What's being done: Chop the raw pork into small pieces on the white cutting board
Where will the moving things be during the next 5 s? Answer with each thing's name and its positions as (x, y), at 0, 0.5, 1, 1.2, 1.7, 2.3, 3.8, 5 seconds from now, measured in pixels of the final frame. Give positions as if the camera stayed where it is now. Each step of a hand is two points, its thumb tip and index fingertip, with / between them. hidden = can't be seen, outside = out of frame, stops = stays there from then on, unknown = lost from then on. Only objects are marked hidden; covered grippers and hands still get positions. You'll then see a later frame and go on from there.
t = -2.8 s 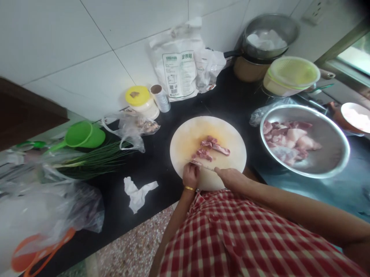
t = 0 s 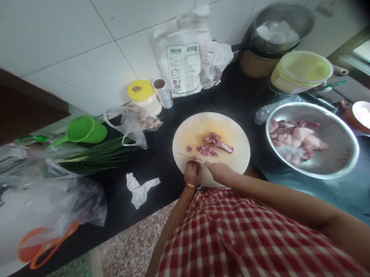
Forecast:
cleaver with black handle: (193, 158) (188, 158) (205, 166) (206, 167) (203, 165) (194, 161) (207, 158) (194, 155)
left hand: (199, 166)/(200, 164) (200, 166)/(200, 166) (200, 169)/(199, 165) (200, 168)/(200, 165) (201, 168)/(200, 166) (201, 168)/(200, 166) (197, 160)/(198, 156) (197, 161)/(198, 160)
right hand: (213, 172)/(207, 166) (209, 170)/(204, 165) (226, 175)/(219, 170) (226, 178)/(218, 170) (223, 176)/(215, 170) (218, 173)/(209, 166) (225, 172)/(221, 167) (212, 167)/(203, 158)

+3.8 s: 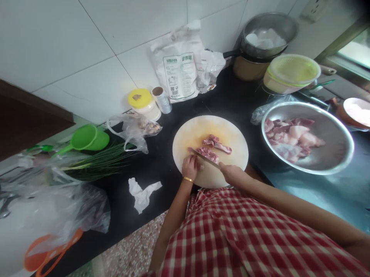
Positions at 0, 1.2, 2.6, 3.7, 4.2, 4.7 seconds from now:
cleaver with black handle: (206, 159) (194, 157) (189, 157) (193, 156) (189, 153) (199, 159)
right hand: (225, 172)/(220, 168) (212, 168)/(203, 160) (208, 167)/(201, 160) (210, 167)/(202, 156) (204, 164)/(198, 155) (218, 167)/(206, 158)

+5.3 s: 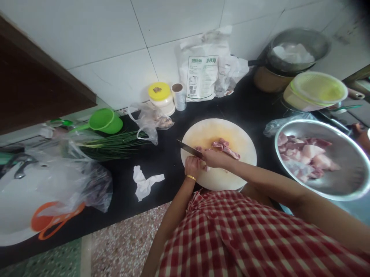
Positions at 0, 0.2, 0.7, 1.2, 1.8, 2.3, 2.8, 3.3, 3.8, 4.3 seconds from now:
cleaver with black handle: (191, 150) (196, 149) (193, 149) (204, 157) (217, 157) (211, 161) (210, 160) (208, 161) (200, 159) (208, 157)
left hand: (198, 160)/(200, 161) (200, 161)/(200, 162) (203, 163)/(203, 162) (202, 162)/(202, 162) (202, 157)/(205, 155) (208, 171)/(207, 167) (195, 162)/(199, 158) (202, 165)/(203, 163) stops
right hand: (205, 161)/(203, 155) (207, 160)/(206, 155) (206, 161)/(203, 153) (220, 168)/(211, 158) (226, 166)/(219, 153) (227, 173)/(223, 168) (227, 173)/(220, 165) (224, 175)/(220, 170) (218, 173)/(214, 168) (223, 171)/(218, 165)

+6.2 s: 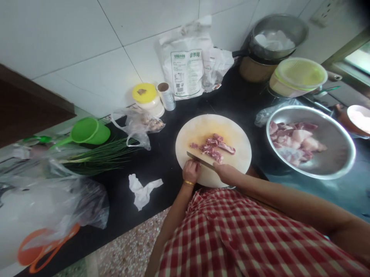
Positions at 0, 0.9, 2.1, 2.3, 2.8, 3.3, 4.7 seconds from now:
cleaver with black handle: hidden (217, 155) (219, 151) (219, 154) (214, 155) (211, 155) (210, 154)
small raw pork pieces: (197, 162) (201, 152) (193, 149) (200, 157) (202, 159) (201, 159) (199, 159)
left hand: (198, 164)/(199, 163) (203, 158)/(205, 155) (197, 152)/(196, 152) (207, 164)/(206, 156) (210, 163)/(211, 157) (209, 162)/(210, 158) (207, 161)/(210, 157)

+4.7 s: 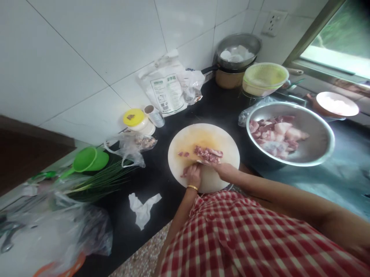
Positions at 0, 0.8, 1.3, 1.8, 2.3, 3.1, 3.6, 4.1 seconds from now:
cleaver with black handle: (199, 162) (205, 160) (196, 161) (197, 164) (201, 160) (201, 160) (186, 164) (199, 151)
small raw pork pieces: (191, 168) (191, 168) (190, 169) (195, 170) (195, 170) (194, 169) (192, 169) (198, 161)
left hand: (199, 168)/(201, 164) (200, 168)/(202, 164) (200, 169)/(201, 166) (197, 172)/(197, 166) (198, 172)/(195, 165) (197, 171)/(196, 166) (197, 172)/(196, 168) (192, 161)/(192, 158)
right hand: (218, 169)/(209, 163) (224, 171)/(217, 166) (214, 170)/(206, 163) (214, 174)/(205, 167) (221, 172)/(213, 165) (220, 173)/(214, 168) (203, 171)/(199, 169) (217, 163)/(211, 154)

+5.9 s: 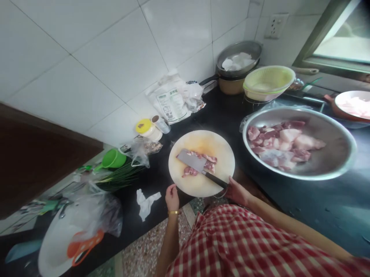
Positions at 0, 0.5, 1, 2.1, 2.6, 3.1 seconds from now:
round white cutting board: (202, 163) (199, 165) (198, 165) (205, 168) (200, 166) (203, 174)
left hand: (174, 188)/(175, 185) (176, 140)/(178, 140) (188, 132)/(183, 137) (192, 133)/(189, 141) (194, 135)/(191, 144) (195, 137)/(192, 143)
right hand: (229, 177)/(221, 185) (228, 183)/(224, 187) (229, 178)/(225, 183) (235, 189)/(227, 184) unknown

